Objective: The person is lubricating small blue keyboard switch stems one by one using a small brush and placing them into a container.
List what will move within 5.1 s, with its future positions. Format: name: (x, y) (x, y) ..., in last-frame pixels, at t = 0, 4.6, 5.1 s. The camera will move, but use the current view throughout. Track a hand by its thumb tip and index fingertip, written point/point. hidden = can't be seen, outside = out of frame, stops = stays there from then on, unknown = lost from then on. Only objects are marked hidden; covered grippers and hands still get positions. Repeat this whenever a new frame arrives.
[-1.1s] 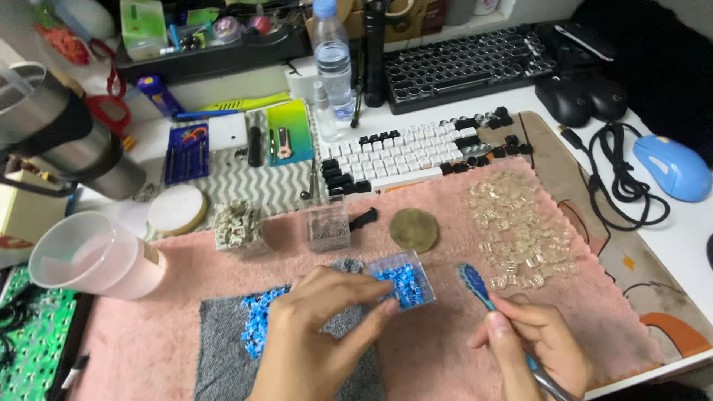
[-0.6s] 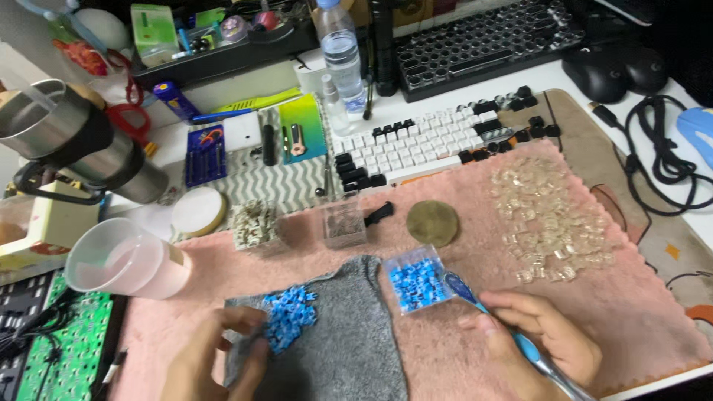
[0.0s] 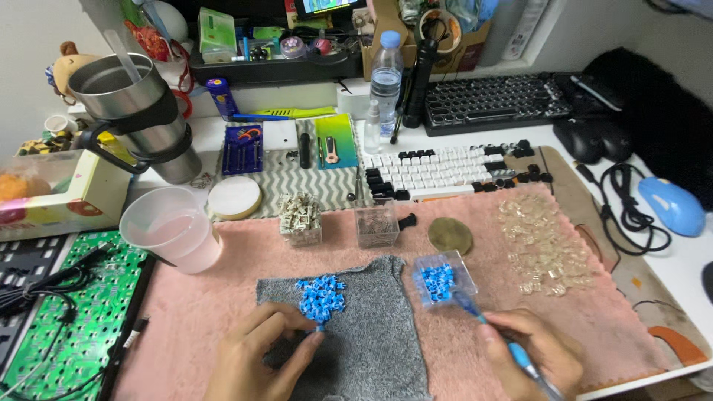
small blue switch stem: (320, 327) hidden (442, 281)

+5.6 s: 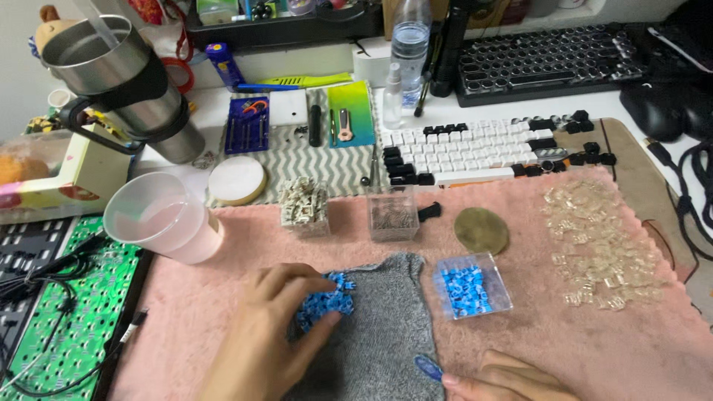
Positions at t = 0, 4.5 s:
left hand: (338, 317)/(338, 294) (427, 395)/(402, 383)
right hand: outside/(449, 376) (454, 394)/(439, 371)

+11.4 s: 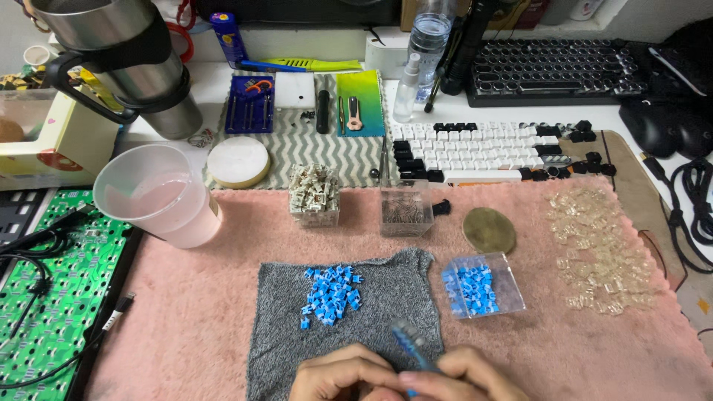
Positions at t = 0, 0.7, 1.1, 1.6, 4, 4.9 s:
blue and grey toothbrush: (417, 353) (554, 335) (438, 378) (450, 386) (457, 355) hidden
small blue switch stem: (305, 323) (305, 323) (302, 323) (299, 323) (406, 339) hidden
left hand: (401, 399)/(404, 395) (288, 331)/(293, 305) (309, 338)/(311, 324) (296, 337)/(305, 325) (399, 358)/(374, 302) (388, 379)/(358, 300)
right hand: outside/(408, 379) (506, 321)/(511, 294) (435, 387)/(427, 357) (444, 394)/(434, 368) (454, 380)/(442, 346) unknown

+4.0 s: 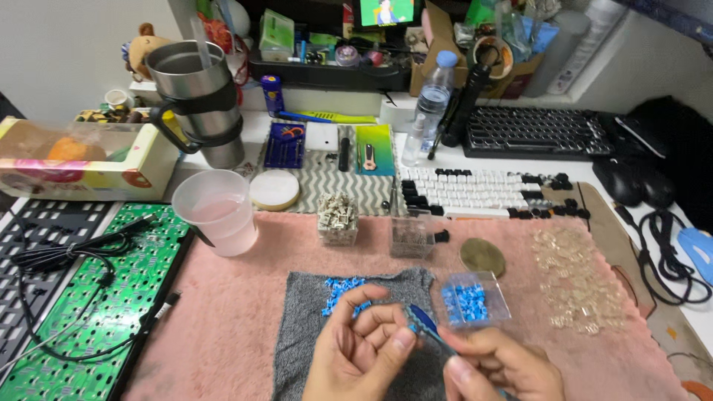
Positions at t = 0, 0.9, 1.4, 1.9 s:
blue and grey toothbrush: (452, 352) hidden hidden (402, 350)
left hand: (406, 341)/(387, 300) (396, 365)/(372, 304) (388, 371)/(368, 336) (401, 380)/(390, 350)

